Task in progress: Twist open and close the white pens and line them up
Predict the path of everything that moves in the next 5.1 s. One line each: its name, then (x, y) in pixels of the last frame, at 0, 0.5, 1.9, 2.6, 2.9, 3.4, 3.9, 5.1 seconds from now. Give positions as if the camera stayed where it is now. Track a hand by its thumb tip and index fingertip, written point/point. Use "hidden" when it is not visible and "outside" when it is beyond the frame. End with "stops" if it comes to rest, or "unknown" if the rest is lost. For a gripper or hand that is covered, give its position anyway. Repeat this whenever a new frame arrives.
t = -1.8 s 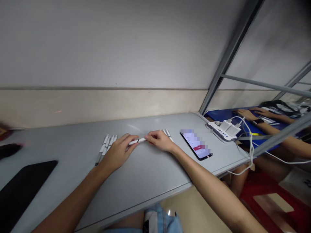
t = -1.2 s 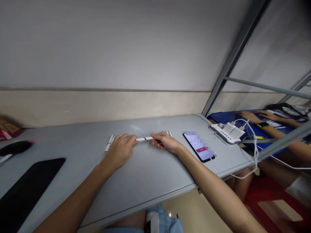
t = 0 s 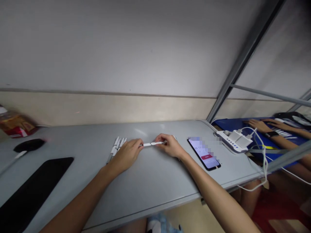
white pen with grey grip: (148, 144) (149, 143) (147, 142) (148, 139) (148, 139) (147, 140) (147, 144) (175, 139)
left hand: (143, 147)/(143, 149) (142, 145)/(142, 149) (141, 145)/(142, 148) (140, 141)/(139, 138) (141, 141)/(140, 141) (142, 145)/(142, 142) (136, 146)/(140, 150) (128, 142)/(128, 141)
right hand: (157, 144)/(156, 145) (160, 144)/(157, 143) (155, 144)/(151, 142) (160, 137)/(157, 139) (160, 137)/(157, 139) (158, 138)/(156, 139) (156, 140)/(155, 147) (175, 124)/(174, 123)

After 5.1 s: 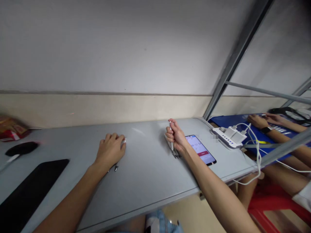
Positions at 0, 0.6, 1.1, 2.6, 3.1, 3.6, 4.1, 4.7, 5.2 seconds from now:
white pen with grey grip: (172, 137) (168, 139) (168, 138) (166, 146) (166, 139) stops
white pen with grey grip: (120, 155) (124, 155) (124, 155) (125, 155) (125, 155) (139, 147) (144, 144) (144, 139) (144, 140)
left hand: (125, 142)/(124, 141) (130, 145)/(131, 143) (130, 145)/(131, 143) (129, 146)/(131, 144) (128, 147)/(130, 146) (142, 147)/(143, 144) (143, 146)/(145, 144) (139, 143)/(140, 142) (137, 143)/(138, 145)
right hand: (171, 122)/(170, 121) (168, 123)/(166, 123) (168, 124)/(167, 123) (161, 134)/(162, 134) (162, 136)/(163, 135) (164, 127)/(164, 128) (148, 144)/(150, 147) (151, 139)/(152, 143) (152, 137)/(155, 146)

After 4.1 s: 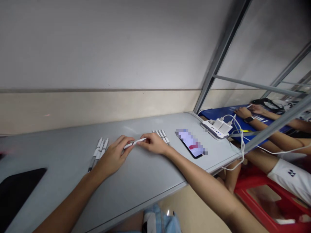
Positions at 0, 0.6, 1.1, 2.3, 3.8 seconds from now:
white pen with grey grip: (133, 144) (133, 138) (133, 140) (135, 140) (133, 152)
left hand: (133, 146)/(134, 143) (128, 143)/(129, 142) (126, 143)/(127, 145) (127, 144)/(130, 143) (125, 152)/(128, 159)
right hand: (137, 144)/(141, 146) (140, 138)/(142, 141) (142, 136)/(145, 145) (144, 135)/(147, 144) (132, 153)/(142, 158)

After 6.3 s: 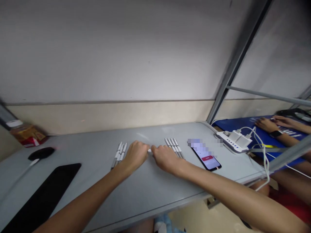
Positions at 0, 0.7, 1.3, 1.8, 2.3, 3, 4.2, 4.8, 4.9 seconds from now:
white pen with grey grip: (149, 150) (148, 147) (149, 149) (150, 147) (141, 143) (148, 146) (149, 146) (148, 148) (149, 150)
left hand: (144, 150)/(146, 153) (147, 149)/(147, 151) (147, 150)/(148, 152) (146, 149)/(149, 149) (143, 146)/(146, 143) (146, 149)/(149, 150) (143, 146)/(143, 152) (145, 150)/(146, 152) (147, 152)/(147, 153)

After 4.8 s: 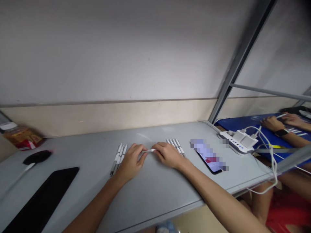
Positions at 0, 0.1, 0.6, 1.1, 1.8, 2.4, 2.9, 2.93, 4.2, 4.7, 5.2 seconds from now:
white pen with grey grip: (150, 151) (151, 152) (151, 153) (170, 144) (172, 144) (170, 150) (172, 154) (172, 153) hidden (166, 143) (166, 143)
white pen with grey grip: (123, 155) (123, 155) (123, 155) (122, 159) (122, 163) (128, 163) (130, 163) (130, 163) (152, 153) (149, 149) (148, 149)
left hand: (147, 153)/(147, 154) (148, 155)/(149, 156) (146, 155)/(148, 157) (136, 147)/(135, 146) (125, 148)/(124, 146) (131, 150)/(127, 149) (135, 151)/(132, 150) (135, 151)/(132, 151) (147, 154)/(151, 153) (142, 151)/(143, 154) (143, 151)/(144, 155)
right hand: (155, 153)/(153, 152) (155, 154)/(153, 153) (154, 151)/(154, 152) (168, 133)/(166, 131) (170, 133)/(168, 129) (166, 138)/(165, 136) (166, 142)/(165, 138) (166, 142)/(165, 138) (154, 156)/(151, 149) (156, 147)/(158, 157) (156, 150)/(154, 150)

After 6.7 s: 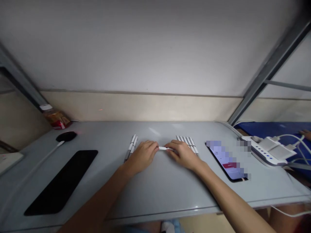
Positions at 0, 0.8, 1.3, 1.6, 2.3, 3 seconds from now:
white pen with grey grip: (161, 148) (163, 150) (165, 145) (156, 142) (162, 147) (161, 145)
left hand: (158, 148)/(159, 151) (159, 149)/(159, 153) (157, 147)/(163, 146) (155, 144)/(160, 143) (160, 147)/(161, 148) (158, 145)/(159, 147)
right hand: (169, 150)/(164, 149) (169, 152)/(164, 150) (175, 146)/(171, 145) (177, 141)/(172, 138) (167, 148)/(163, 148) (168, 147)/(166, 148)

